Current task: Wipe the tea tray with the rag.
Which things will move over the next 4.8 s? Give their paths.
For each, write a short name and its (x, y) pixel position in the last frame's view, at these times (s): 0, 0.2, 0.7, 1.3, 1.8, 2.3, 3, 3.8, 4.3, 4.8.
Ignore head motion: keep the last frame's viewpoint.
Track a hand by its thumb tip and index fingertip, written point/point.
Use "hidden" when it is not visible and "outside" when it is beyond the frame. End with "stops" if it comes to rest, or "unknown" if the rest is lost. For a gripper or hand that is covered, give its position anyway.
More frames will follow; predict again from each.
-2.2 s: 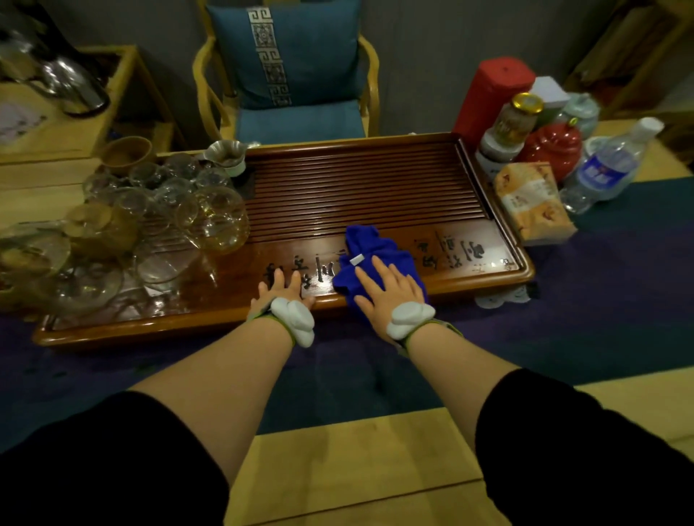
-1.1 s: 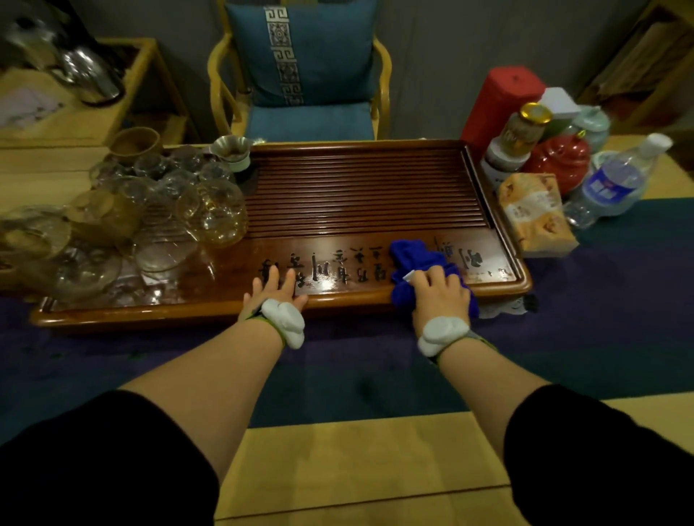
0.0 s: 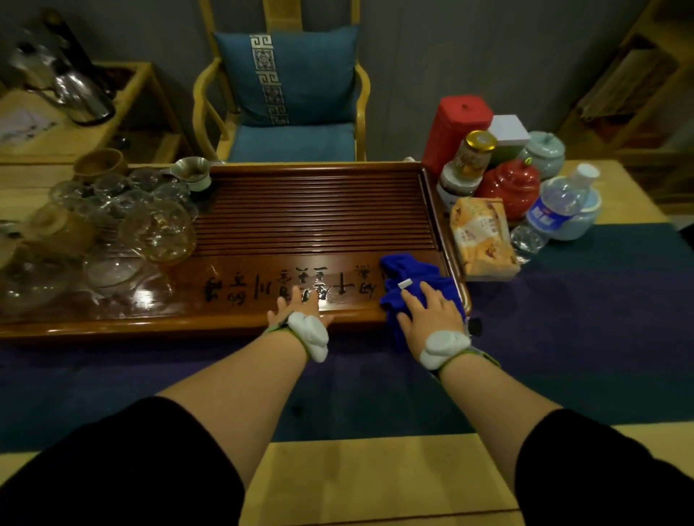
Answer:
blue rag: (418, 282) (390, 281) (425, 276) (399, 262) (397, 264) (411, 244) (411, 248) (405, 254) (400, 252) (379, 230)
left hand: (330, 315)/(310, 289) (328, 318)/(310, 290) (331, 318)/(310, 288) (335, 311)/(314, 282) (334, 313)/(312, 284) (329, 313)/(314, 281) (333, 314)/(312, 283) (317, 313)/(307, 297) (323, 300)/(306, 294) (336, 269)/(318, 231)
right hand: (399, 311)/(407, 285) (372, 317)/(374, 288) (405, 298)/(411, 271) (389, 291)/(385, 264) (387, 294)/(383, 266) (397, 271)/(402, 243) (394, 279)/(400, 249) (388, 284)/(393, 253) (384, 284)/(389, 252) (361, 260)/(369, 232)

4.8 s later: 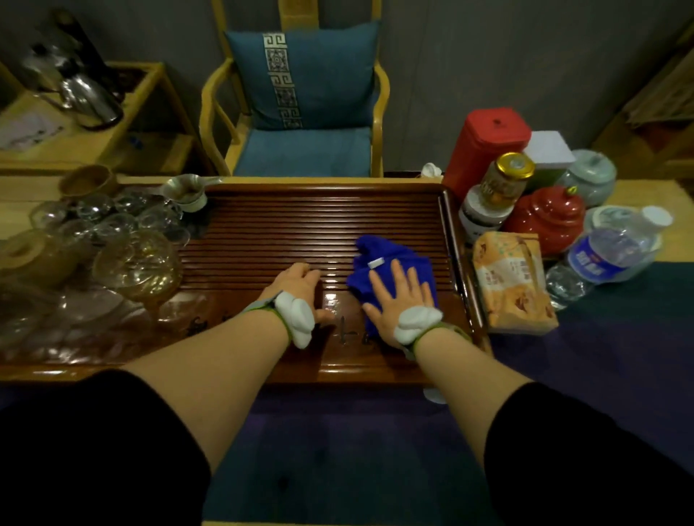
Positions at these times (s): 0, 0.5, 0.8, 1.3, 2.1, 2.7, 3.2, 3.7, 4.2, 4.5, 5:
blue rag: (388, 267) (419, 251) (419, 251) (418, 225) (407, 207) (387, 217) (393, 221) (383, 220) (338, 214) (356, 210) (370, 213)
left hand: (335, 314)/(318, 266) (344, 309)/(324, 248) (341, 306)/(325, 246) (342, 306)/(326, 246) (342, 306)/(326, 246) (340, 308)/(325, 247) (315, 305)/(293, 253) (304, 306)/(270, 259) stops
right hand: (365, 302)/(377, 267) (396, 275)/(411, 246) (398, 275)/(411, 246) (402, 248)/(416, 222) (389, 222)/(397, 199) (373, 239)/(378, 213) (369, 241)/(381, 218) (371, 240)/(371, 219) (329, 235)/(328, 214) (338, 229)/(344, 207) (355, 233)/(360, 211)

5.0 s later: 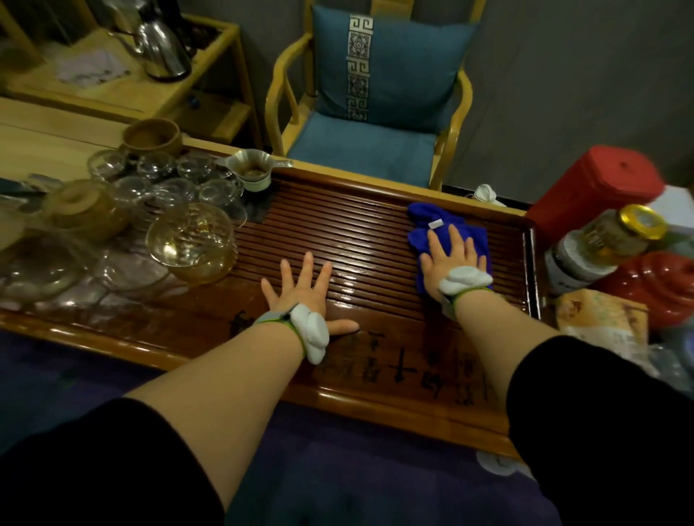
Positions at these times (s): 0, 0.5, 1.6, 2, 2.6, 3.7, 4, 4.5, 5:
blue rag: (447, 235) (409, 242) (337, 223) (315, 217) (340, 266) (392, 306) (341, 324) (409, 365) (521, 404)
left hand: (358, 328)/(328, 261) (301, 343)/(276, 281) (304, 343)/(277, 280) (302, 344)/(274, 281) (278, 349)/(243, 290) (274, 351)/(239, 294) (273, 350)/(239, 294) (302, 384)/(294, 337) (319, 393)/(310, 345)
right hand: (425, 254)/(434, 230) (391, 263)/(398, 236) (327, 243)/(328, 217) (299, 240)/(300, 215) (312, 299)/(312, 263) (368, 329)/(369, 295) (311, 351)/(314, 314) (370, 387)/(383, 349) (481, 418)/(500, 385)

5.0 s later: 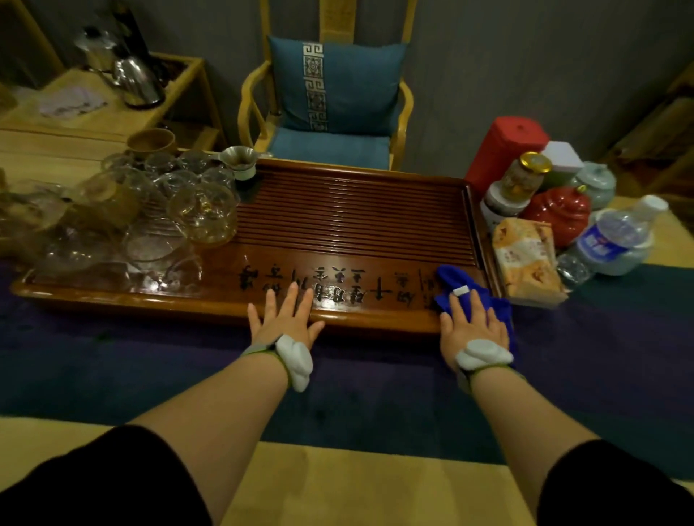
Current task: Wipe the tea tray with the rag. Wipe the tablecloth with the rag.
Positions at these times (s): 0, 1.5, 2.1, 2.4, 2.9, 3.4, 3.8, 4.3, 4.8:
blue rag: (472, 299) (474, 299) (471, 313) (484, 344) (435, 346) (287, 377) (92, 439) outside outside
left hand: (319, 317)/(307, 285) (393, 325)/(383, 288) (391, 331)/(386, 290) (377, 350)/(378, 305) (385, 337)/(370, 294) (254, 339)/(259, 331) (69, 360)/(69, 368) outside outside
right hand: (445, 314)/(456, 293) (454, 314)/(459, 289) (484, 365)/(459, 306) (492, 356)/(480, 305) (447, 351)/(439, 281) (316, 320)/(315, 309) (90, 437)/(120, 391) outside outside

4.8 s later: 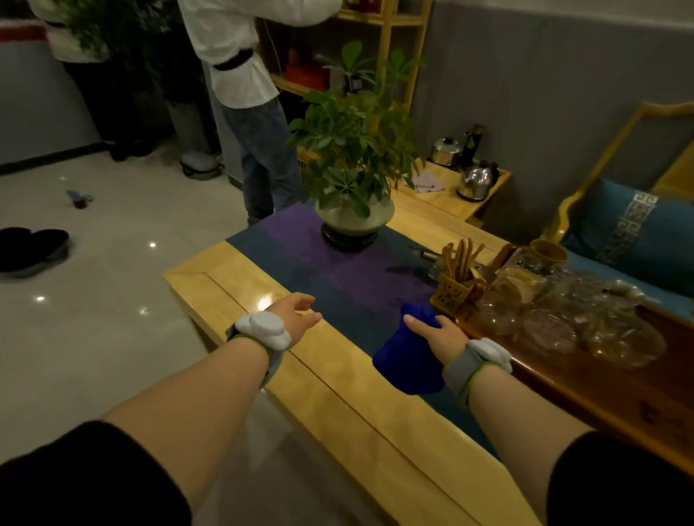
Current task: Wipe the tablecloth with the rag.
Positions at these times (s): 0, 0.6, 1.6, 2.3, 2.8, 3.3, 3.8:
blue rag: (410, 354) (374, 285) (302, 270) (300, 267) (333, 266) (294, 253) (265, 236)
left hand: (318, 310)/(311, 297) (294, 262)/(288, 255) (256, 255)/(265, 241) (253, 253)/(262, 238) (247, 241)/(257, 229) (244, 235)/(257, 225) (238, 235)/(255, 229)
right hand: (401, 313)/(421, 315) (362, 277)/(386, 273) (293, 275)/(300, 258) (290, 277)/(296, 256) (322, 274)/(335, 258) (294, 262)/(303, 243) (256, 248)/(266, 228)

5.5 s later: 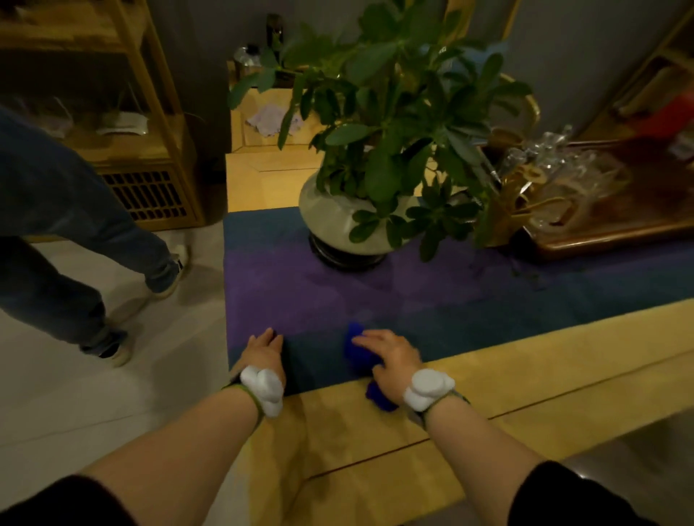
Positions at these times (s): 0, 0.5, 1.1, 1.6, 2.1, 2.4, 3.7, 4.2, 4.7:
blue rag: (364, 360) (452, 324) (430, 296) (440, 279) (510, 267) (459, 306) (536, 290) (579, 274) (567, 275)
left hand: (277, 360)/(275, 325) (327, 355)/(322, 329) (387, 331)/(367, 306) (385, 331)/(365, 309) (387, 333)/(366, 308) (417, 336)/(405, 305) (444, 321)/(432, 306) unknown
right hand: (382, 361)/(354, 333) (472, 351)/(442, 313) (453, 326)/(421, 297) (456, 312)/(429, 277) (513, 291)/(499, 259) (480, 348)/(448, 303) (548, 317)/(523, 280) (603, 304)/(569, 270) (590, 308)/(555, 270)

